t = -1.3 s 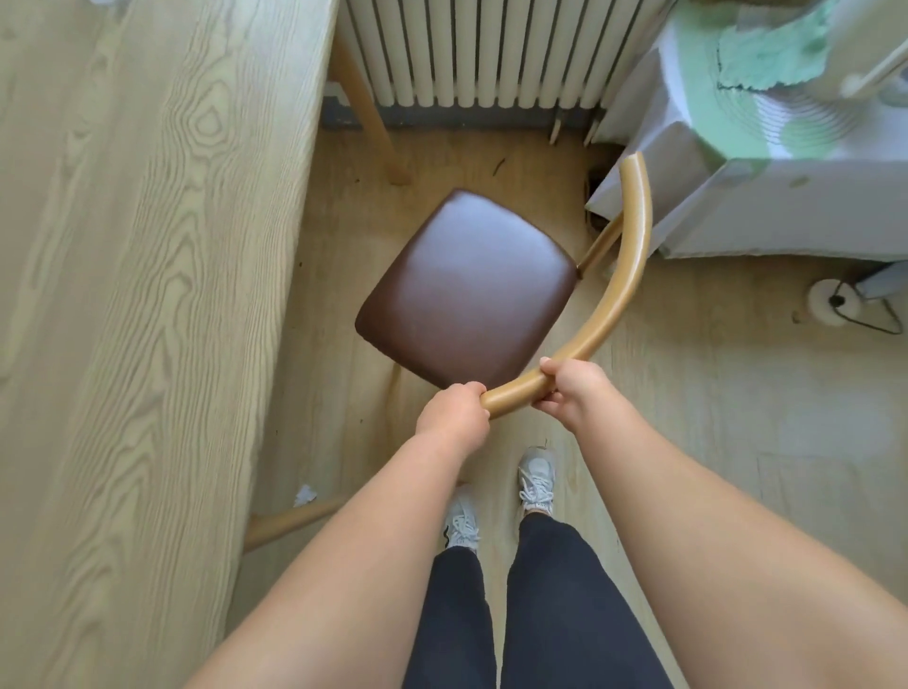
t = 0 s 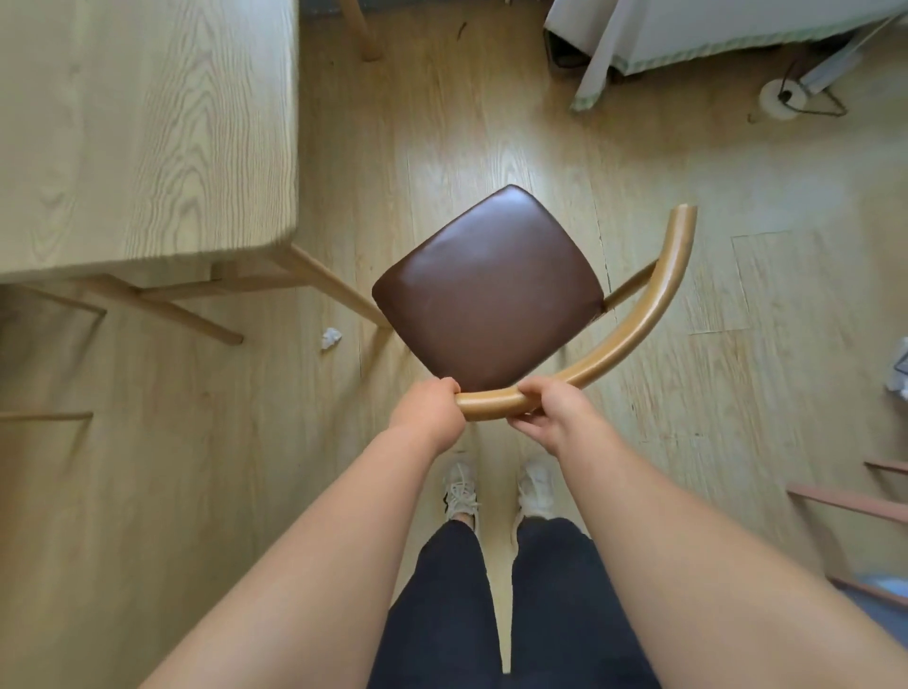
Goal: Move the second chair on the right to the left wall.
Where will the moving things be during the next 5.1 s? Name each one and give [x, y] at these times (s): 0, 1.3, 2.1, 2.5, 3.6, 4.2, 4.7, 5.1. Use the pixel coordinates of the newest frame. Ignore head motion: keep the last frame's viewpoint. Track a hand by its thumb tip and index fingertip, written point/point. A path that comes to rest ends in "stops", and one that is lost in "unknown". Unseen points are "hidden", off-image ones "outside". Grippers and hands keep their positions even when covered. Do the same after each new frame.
wooden chair with brown padded seat: [491, 291] [505, 452] [423, 503] [238, 670] outside outside outside outside
left hand: [446, 405]/[461, 398] [486, 559]/[480, 565] [396, 586]/[390, 590] outside outside outside outside outside
right hand: [514, 390]/[519, 392] [625, 495]/[627, 506] [534, 509]/[544, 498] [319, 632]/[360, 599] outside outside outside outside

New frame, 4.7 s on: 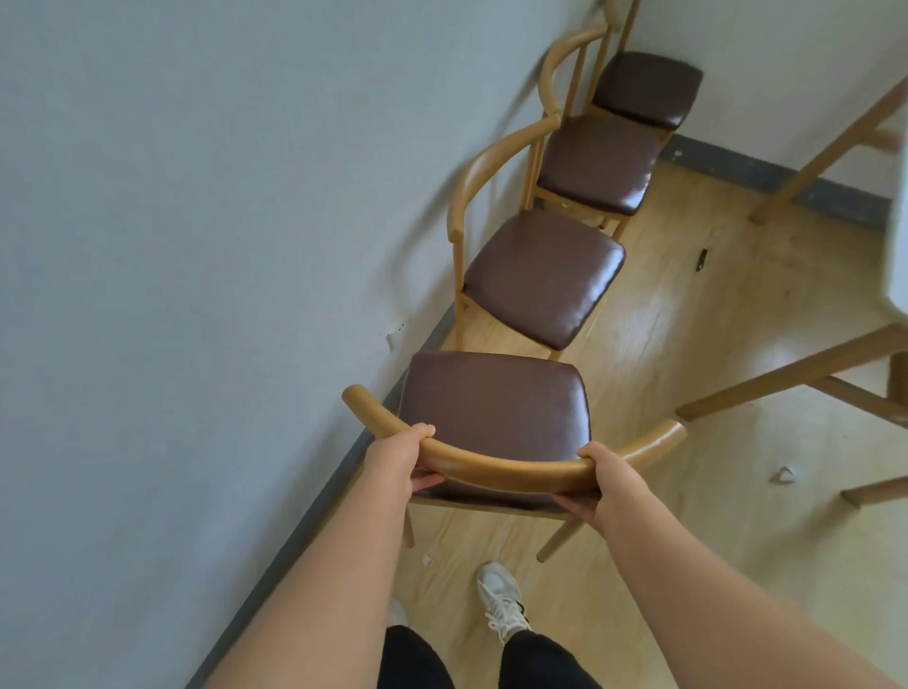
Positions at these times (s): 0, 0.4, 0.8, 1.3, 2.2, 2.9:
wooden chair with brown padded seat: [495, 418] [475, 417] [462, 452] [468, 478] [446, 459] [398, 408]
left hand: [437, 430]/[409, 440] [410, 415]/[393, 421] [372, 464]/[365, 466] [412, 560]/[407, 567] [341, 434]/[347, 444] [308, 398]/[310, 396]
right hand: [565, 451]/[582, 466] [509, 486]/[508, 503] [473, 548]/[479, 569] [560, 588]/[587, 583] [394, 574]/[405, 574] [292, 453]/[306, 438]

